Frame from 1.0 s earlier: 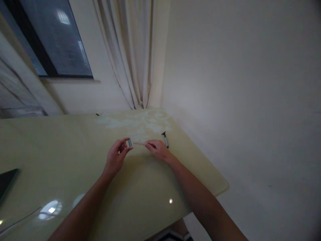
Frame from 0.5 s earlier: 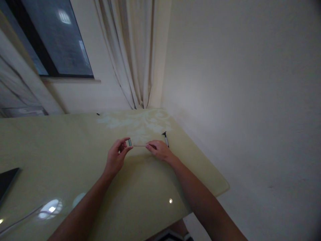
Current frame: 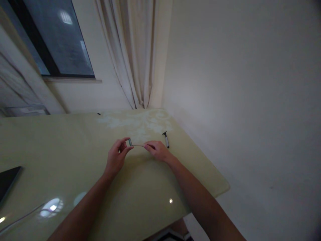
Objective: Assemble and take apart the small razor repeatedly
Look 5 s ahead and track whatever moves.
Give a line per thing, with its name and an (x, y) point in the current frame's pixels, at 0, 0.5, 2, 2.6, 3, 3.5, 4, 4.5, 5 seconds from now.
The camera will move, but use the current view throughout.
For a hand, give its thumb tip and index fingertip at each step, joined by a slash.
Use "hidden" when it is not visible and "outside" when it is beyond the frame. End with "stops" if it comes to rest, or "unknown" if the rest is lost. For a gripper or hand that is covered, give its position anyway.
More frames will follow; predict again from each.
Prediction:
white toothbrush with dark bristles: (142, 146) (143, 146) (143, 145) (144, 142) (142, 144) (142, 144) (144, 144) (144, 145) (171, 131)
small razor blade cartridge: (130, 142) (131, 143) (133, 145) (131, 144) (131, 144) (130, 143) (130, 144) (131, 144) (143, 145)
left hand: (132, 145)/(130, 139) (132, 145)/(131, 140) (134, 147)/(132, 140) (133, 147)/(131, 140) (133, 147)/(131, 140) (132, 146)/(129, 140) (132, 146)/(130, 140) (132, 147)/(130, 140) (144, 148)/(143, 141)
right hand: (144, 146)/(145, 151) (144, 146)/(143, 149) (144, 144)/(145, 149) (144, 143)/(146, 150) (143, 144)/(146, 151) (143, 145)/(146, 152) (143, 145)/(144, 152) (144, 146)/(144, 151) (172, 133)/(169, 134)

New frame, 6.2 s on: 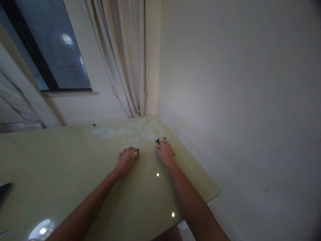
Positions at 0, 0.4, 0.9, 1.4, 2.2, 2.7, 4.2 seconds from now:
white toothbrush with dark bristles: (170, 146) (170, 146) (170, 146) (168, 145) (125, 155) stops
black and silver razor handle: (159, 145) (145, 150) (116, 153) (116, 157) (116, 157) (116, 157) (132, 167)
small razor blade cartridge: (138, 153) (110, 157) (109, 156) (110, 155) (106, 158) stops
small razor blade cartridge: (157, 141) (142, 144) (116, 148) (116, 148) (116, 148) (116, 148) (122, 163)
left hand: (137, 155)/(139, 150) (110, 158)/(112, 154) (111, 157)/(114, 153) (111, 156)/(112, 152) (107, 158)/(108, 155) (117, 160)/(114, 167) (124, 167)/(127, 158)
right hand: (159, 146)/(160, 144) (148, 152)/(147, 149) (118, 156)/(118, 152) (171, 145)/(169, 142) (128, 159)/(125, 154) (130, 155)/(137, 158) (127, 164)/(132, 172)

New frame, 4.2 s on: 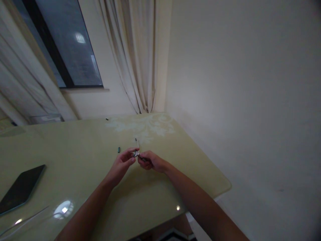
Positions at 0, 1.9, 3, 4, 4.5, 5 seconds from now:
black and silver razor handle: (143, 159) (159, 141) (152, 149) (150, 151) (147, 154) (148, 153)
small razor blade cartridge: (119, 150) (118, 150) (143, 152) (137, 149) stops
small razor blade cartridge: (134, 154) hidden (158, 140) stops
left hand: (136, 158)/(138, 150) (118, 152)/(115, 146) (141, 153)/(140, 144) (138, 154)/(140, 146) stops
right hand: (139, 155)/(144, 163) (161, 131)/(160, 144) (143, 152)/(142, 154) (143, 153)/(142, 151) (143, 153)/(141, 157) (144, 153)/(141, 157)

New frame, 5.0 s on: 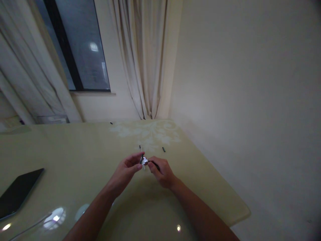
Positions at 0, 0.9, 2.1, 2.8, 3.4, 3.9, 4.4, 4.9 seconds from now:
white toothbrush with dark bristles: (142, 152) (142, 152) (142, 152) (142, 152) (142, 152) (142, 152) (142, 159) (167, 149)
black and silver razor handle: (152, 164) (152, 164) (153, 163) (152, 162) (150, 159) (152, 154) (173, 149) (172, 151)
small razor blade cartridge: (142, 159) (142, 161) (144, 161) (143, 160) (139, 155) (140, 152) (169, 143) (169, 144)
left hand: (143, 166)/(143, 154) (144, 168)/(143, 155) (147, 168)/(145, 156) (146, 165)/(146, 156) (140, 157)/(141, 153) (139, 157)/(139, 153) (143, 165)/(139, 172) (151, 160)/(149, 167)
right hand: (148, 164)/(145, 167) (147, 164)/(143, 167) (148, 163)/(146, 168) (147, 162)/(146, 168) (146, 161)/(145, 161) (152, 153)/(151, 152) (173, 148)/(171, 151) (160, 144)/(158, 151)

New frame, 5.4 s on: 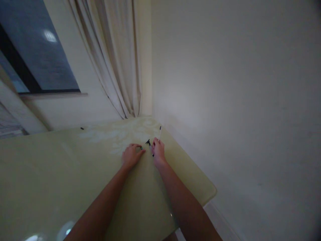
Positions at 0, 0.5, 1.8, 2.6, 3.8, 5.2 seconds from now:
white toothbrush with dark bristles: (158, 137) (125, 150) (95, 166) (98, 171) (103, 173) (108, 172)
small razor blade cartridge: (141, 148) (110, 170) (117, 174) (107, 166) stops
left hand: (144, 149)/(141, 147) (116, 170)/(113, 164) (122, 176)/(123, 165) (111, 168)/(111, 159) (111, 171)/(112, 162) (114, 171)/(114, 163)
right hand: (154, 136)/(155, 143) (129, 151)/(128, 161) (116, 171)/(123, 174) (124, 165)/(126, 166) (124, 169)/(128, 172) (125, 169)/(128, 172)

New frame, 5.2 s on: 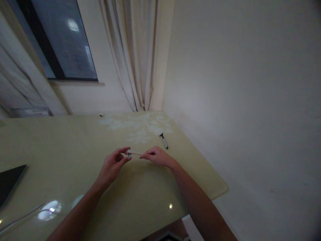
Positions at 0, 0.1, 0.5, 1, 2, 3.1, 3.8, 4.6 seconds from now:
white toothbrush with dark bristles: (141, 154) (143, 153) (142, 153) (143, 152) (143, 152) (141, 156) (141, 150) (171, 140)
small razor blade cartridge: (129, 153) (131, 155) (130, 153) (131, 153) (131, 153) (129, 152) (125, 150) (155, 142)
left hand: (132, 157)/(130, 150) (133, 157)/(131, 151) (132, 156)/(131, 149) (133, 157)/(131, 150) (133, 157)/(131, 149) (132, 156)/(131, 148) (128, 153)/(126, 146) (157, 143)/(154, 140)
right hand: (141, 157)/(142, 160) (142, 156)/(143, 159) (142, 156)/(141, 159) (143, 155)/(141, 158) (142, 155)/(141, 158) (142, 157)/(140, 160) (144, 148)/(143, 153) (171, 140)/(170, 142)

